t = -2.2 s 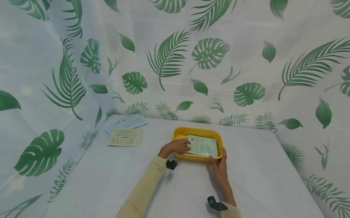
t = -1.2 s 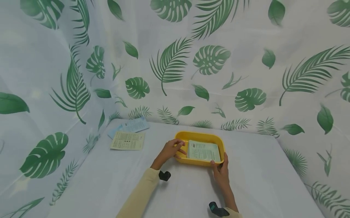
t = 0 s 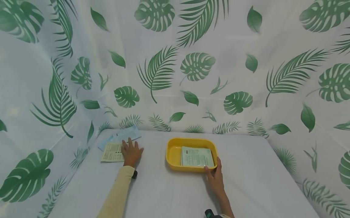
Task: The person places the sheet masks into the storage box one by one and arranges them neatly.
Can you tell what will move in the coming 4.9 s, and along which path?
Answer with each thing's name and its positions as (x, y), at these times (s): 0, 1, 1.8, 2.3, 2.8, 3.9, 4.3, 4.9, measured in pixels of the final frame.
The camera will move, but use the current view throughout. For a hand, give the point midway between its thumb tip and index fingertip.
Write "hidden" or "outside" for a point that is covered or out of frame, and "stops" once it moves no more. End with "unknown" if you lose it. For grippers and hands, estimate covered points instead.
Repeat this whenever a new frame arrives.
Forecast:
blue sheet mask packet with pink flowers: (127, 134) (126, 135) (140, 132) (136, 154) (142, 162) (141, 156) (155, 146) (180, 152)
left hand: (145, 145) (140, 140) (144, 133) (134, 150) (134, 153) (136, 149) (151, 142) (176, 145)

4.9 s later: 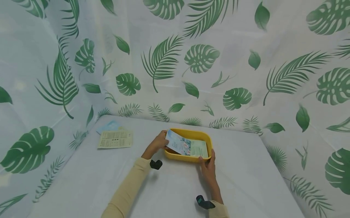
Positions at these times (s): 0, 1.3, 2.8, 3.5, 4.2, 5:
blue sheet mask packet with pink flowers: (178, 143) (189, 146) (193, 148) stops
left hand: (174, 136) (182, 148) (185, 146) (184, 145) (176, 142) (115, 132)

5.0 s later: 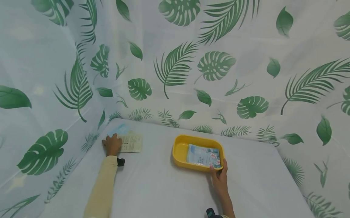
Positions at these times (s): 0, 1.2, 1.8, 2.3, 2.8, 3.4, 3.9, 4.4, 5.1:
light blue and yellow sheet mask packet: (121, 130) (121, 130) (122, 135) (114, 136) (112, 134) (116, 134) (136, 131) (168, 137) (202, 156)
cream sheet mask packet with printed text: (126, 144) (129, 146) (129, 148) (130, 159) stops
left hand: (124, 136) (115, 140) (118, 141) (109, 139) (106, 133) (114, 127) (134, 124) (164, 129) (196, 153)

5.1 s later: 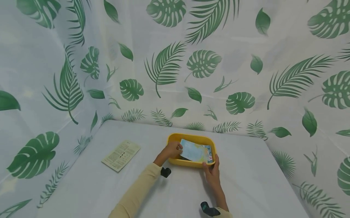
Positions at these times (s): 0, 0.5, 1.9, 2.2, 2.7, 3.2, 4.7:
light blue and yellow sheet mask packet: (194, 151) (196, 152) (196, 151) (196, 151) (196, 151) (197, 152) (201, 151)
left hand: (188, 149) (189, 153) (189, 151) (190, 151) (189, 147) (190, 148) (118, 158)

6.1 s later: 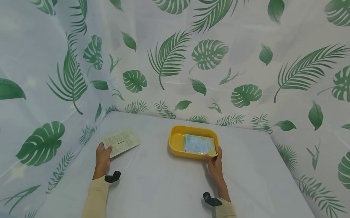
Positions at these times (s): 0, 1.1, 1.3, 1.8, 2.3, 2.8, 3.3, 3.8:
cream sheet mask packet with printed text: (121, 142) (186, 139) (192, 142) (197, 143) stops
left hand: (116, 142) (183, 132) (188, 135) (189, 142) (191, 142) (191, 141) (191, 136) unknown

